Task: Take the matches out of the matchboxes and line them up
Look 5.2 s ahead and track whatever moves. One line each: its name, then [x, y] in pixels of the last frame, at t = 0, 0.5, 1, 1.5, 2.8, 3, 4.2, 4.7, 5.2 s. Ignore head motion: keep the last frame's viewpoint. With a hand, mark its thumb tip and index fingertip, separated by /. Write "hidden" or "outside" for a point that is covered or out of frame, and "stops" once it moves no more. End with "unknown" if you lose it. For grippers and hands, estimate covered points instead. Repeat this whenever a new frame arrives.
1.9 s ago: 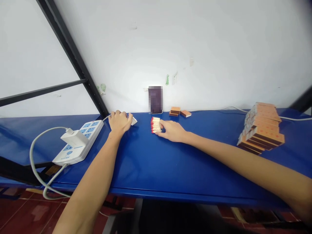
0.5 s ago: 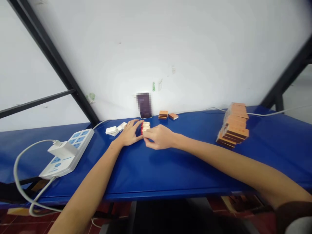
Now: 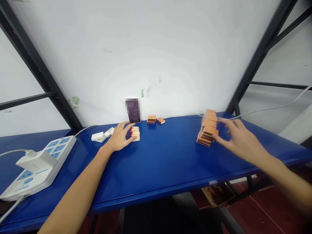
orange matchbox sleeve: hidden hidden hidden hidden hidden hidden [143, 133] [133, 135] [133, 136]
orange matchbox sleeve: hidden hidden [191, 139] [189, 164] [167, 143] [165, 140] [158, 137] stops
small stack of orange matchboxes: hidden hidden hidden hidden [190, 136] [178, 128] [166, 125] stops
left hand: [136, 135]/[135, 124] [133, 132]/[134, 124] [134, 132]/[135, 127] [133, 131]/[135, 127] [177, 151]/[175, 134] [175, 144]/[171, 133] [143, 124]/[147, 133] [129, 120]/[136, 129] [127, 120]/[133, 127]
right hand: [213, 134]/[216, 120] [204, 143]/[206, 133] [198, 148]/[195, 135] [210, 141]/[210, 133] [192, 141]/[187, 131] [180, 133]/[173, 125] [167, 128]/[160, 122] [148, 140]/[148, 135] [134, 138]/[134, 132]

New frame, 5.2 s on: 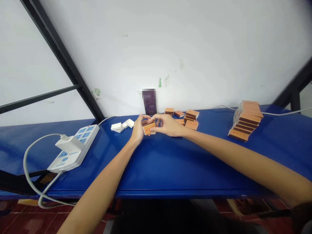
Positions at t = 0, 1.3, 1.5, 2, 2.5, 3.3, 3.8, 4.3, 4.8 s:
orange matchbox sleeve: [149, 129] [153, 122] [152, 124] [154, 129] [156, 129] [177, 108] [179, 111] stops
white matchbox tray: hidden hidden [148, 125] [147, 129] [148, 130] [150, 130] [150, 127] [138, 119] [132, 121]
left hand: [143, 112]/[150, 119] [152, 123]/[151, 122] [151, 128]/[148, 124] [148, 134]/[148, 127] [147, 135]/[147, 128] [147, 135]/[147, 128] [147, 132]/[147, 126] [138, 123]/[135, 121] [134, 122]/[129, 117]
right hand: [150, 131]/[150, 125] [155, 124]/[162, 117] [154, 126]/[156, 120] [154, 133]/[152, 127] [157, 133]/[153, 126] [178, 111]/[180, 108] [180, 107]/[181, 108] [153, 136]/[159, 134] [150, 136]/[159, 136]

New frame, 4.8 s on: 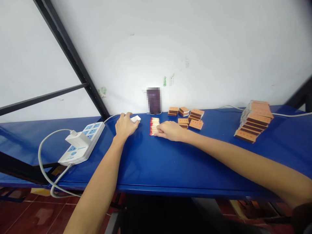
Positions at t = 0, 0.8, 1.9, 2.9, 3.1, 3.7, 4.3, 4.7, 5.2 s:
orange matchbox sleeve: [183, 120] [179, 121] [157, 118] [161, 124] [159, 121] [159, 122] [170, 114] [181, 104] [181, 106]
white matchbox tray: hidden hidden hidden [155, 122] [152, 120] [153, 122] [154, 123] [154, 121] [151, 116]
left hand: [138, 120]/[134, 115] [157, 136]/[156, 121] [156, 125]/[156, 111] [156, 126]/[157, 120] [154, 124]/[153, 118] [152, 124]/[153, 120] [151, 124]/[152, 121] [151, 123]/[152, 120] [147, 119]/[147, 115]
right hand: [154, 134]/[162, 135] [180, 128]/[180, 126] [160, 120]/[157, 112] [160, 132]/[164, 127] [159, 125]/[160, 123] [161, 125]/[164, 124] [176, 118]/[174, 116] [183, 106]/[184, 107] [181, 107]/[183, 107]

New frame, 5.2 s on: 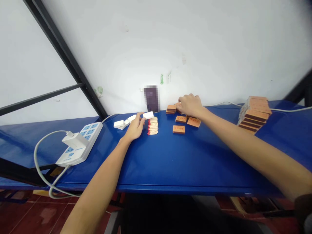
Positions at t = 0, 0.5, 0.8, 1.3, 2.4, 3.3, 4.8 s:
orange matchbox sleeve: [181, 120] [180, 119] [170, 119] [164, 113] [156, 130] [165, 132] [179, 103]
white matchbox tray: [148, 115] [130, 112] [121, 117] hidden [127, 122] stops
white matchbox tray: hidden hidden hidden hidden [149, 130] [152, 133] [137, 118]
left hand: [144, 118]/[145, 113] [127, 113]/[125, 112] [123, 116]/[122, 115] [142, 118]/[143, 119] [150, 131]/[149, 132] [147, 138]/[147, 132] [132, 117]/[131, 120]
right hand: [179, 105]/[181, 104] [182, 121]/[178, 119] [174, 123]/[167, 119] [168, 118]/[159, 113] [158, 134]/[153, 132] [168, 138]/[159, 130] [176, 134]/[176, 127]

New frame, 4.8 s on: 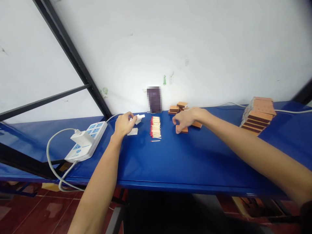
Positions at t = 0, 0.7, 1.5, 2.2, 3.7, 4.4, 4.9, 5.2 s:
orange matchbox sleeve: [182, 129] [172, 146] [170, 140] [169, 143] [169, 140] stops
left hand: [135, 117]/[134, 120] [143, 116]/[141, 121] [153, 122]/[152, 126] [155, 123]/[155, 125] [159, 124]/[158, 122] [162, 125]/[162, 122] [160, 121]/[159, 122] [162, 126]/[162, 126]
right hand: [178, 134]/[178, 127] [172, 156]/[156, 144] [167, 145]/[160, 139] [166, 145]/[156, 139] [165, 141]/[160, 136] [166, 142]/[161, 138] stops

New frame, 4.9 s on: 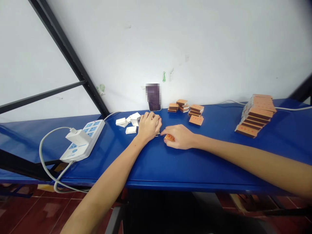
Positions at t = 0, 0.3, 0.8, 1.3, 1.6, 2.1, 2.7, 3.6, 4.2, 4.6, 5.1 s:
orange matchbox sleeve: [169, 138] [169, 138] [169, 134] [166, 128] [165, 129] [167, 121] [168, 122] [160, 123] [163, 124] [175, 119] [179, 112]
white matchbox tray: hidden hidden [165, 132] [161, 130] [161, 130] [163, 120] [159, 122] [153, 124] stops
left hand: [160, 119]/[159, 120] [162, 124]/[162, 124] [159, 120]/[160, 120] [156, 119]/[157, 118] [157, 121]/[159, 124] [158, 121]/[160, 121] [162, 123]/[163, 121] [152, 126]/[152, 123] stops
right hand: [165, 140]/[162, 137] [165, 140]/[163, 138] [164, 138]/[161, 131] [165, 133]/[161, 125] [165, 131]/[160, 126] [165, 124]/[162, 121] [163, 126]/[163, 122] [161, 128]/[160, 124] [165, 128]/[163, 124] [176, 122]/[176, 120] [180, 112]/[179, 106]

